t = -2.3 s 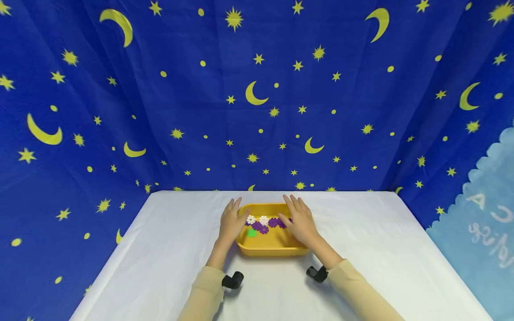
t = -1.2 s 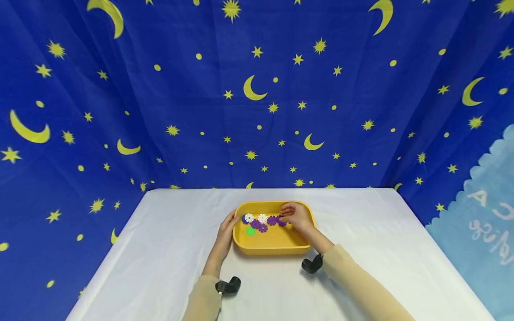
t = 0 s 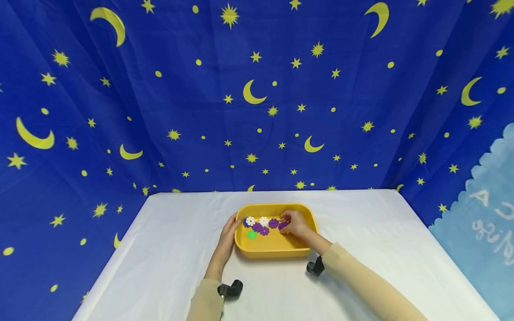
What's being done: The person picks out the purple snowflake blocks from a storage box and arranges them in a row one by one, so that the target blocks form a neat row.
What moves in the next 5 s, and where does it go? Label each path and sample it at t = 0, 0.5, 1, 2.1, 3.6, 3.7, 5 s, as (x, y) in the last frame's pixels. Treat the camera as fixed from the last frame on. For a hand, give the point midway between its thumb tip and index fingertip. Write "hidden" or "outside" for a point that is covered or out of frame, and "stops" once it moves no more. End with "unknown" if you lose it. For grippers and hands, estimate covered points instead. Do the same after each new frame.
purple snowflake block: (283, 225) (282, 224) (284, 215) (310, 208) (319, 224) stops
right hand: (279, 226) (278, 225) (279, 216) (305, 207) (316, 224) (316, 225) (308, 207)

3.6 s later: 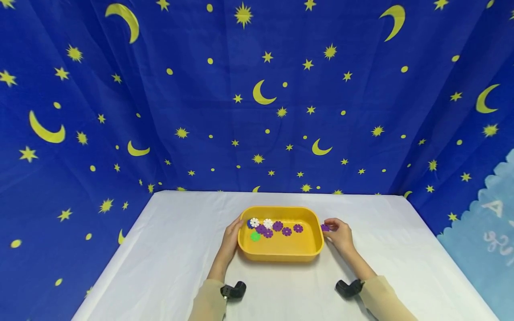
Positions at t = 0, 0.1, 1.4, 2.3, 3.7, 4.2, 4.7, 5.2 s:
right hand: (322, 228) (322, 229) (315, 211) (290, 212) (282, 232) (281, 233) (280, 232) (282, 224)

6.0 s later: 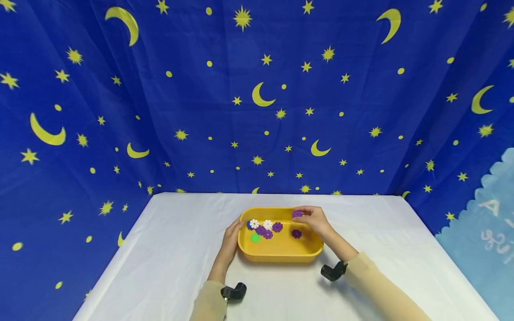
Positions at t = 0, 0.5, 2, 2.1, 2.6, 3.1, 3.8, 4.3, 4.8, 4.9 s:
purple snowflake block: (297, 214) (312, 211) (333, 225) (334, 226) (335, 230) stops
right hand: (292, 215) (306, 211) (331, 224) (332, 224) (334, 228) (335, 226) (322, 209) (310, 206) (297, 208) (295, 209)

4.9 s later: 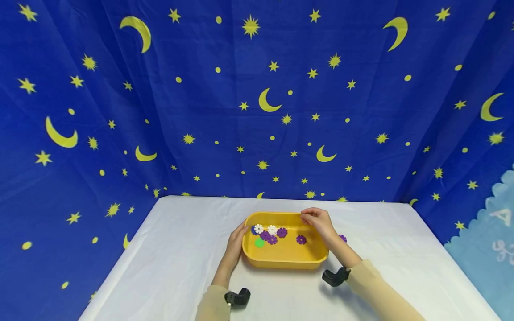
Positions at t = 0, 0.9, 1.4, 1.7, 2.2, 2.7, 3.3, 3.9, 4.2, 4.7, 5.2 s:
purple snowflake block: (282, 233) (282, 233) (282, 232) (282, 232) (281, 233) (281, 233) (282, 233) (283, 228) (290, 225) (310, 221) (326, 221)
right hand: (300, 214) (284, 224) (282, 228) (280, 231) (279, 233) (278, 234) (280, 231) (283, 226) (290, 222) (310, 217) (326, 217)

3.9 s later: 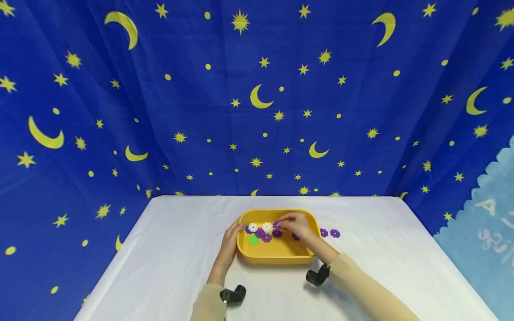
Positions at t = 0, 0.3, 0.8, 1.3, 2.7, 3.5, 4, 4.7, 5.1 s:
purple snowflake block: (277, 225) (284, 222) (303, 217) (319, 217) (346, 229) (346, 232) stops
right hand: (277, 223) (284, 219) (304, 213) (319, 213) (346, 227) (347, 231) (347, 231) (328, 213) (309, 211)

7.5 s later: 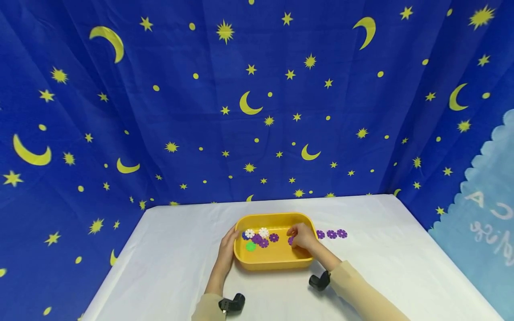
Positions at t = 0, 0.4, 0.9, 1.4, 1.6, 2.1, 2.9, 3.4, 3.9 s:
purple snowflake block: (292, 241) (292, 239) (292, 237) (293, 226) (298, 221) (327, 213) (351, 218) (352, 228) (353, 232)
right hand: (288, 241) (288, 243) (286, 242) (287, 227) (293, 221) (322, 212) (349, 218) (350, 228) (353, 233)

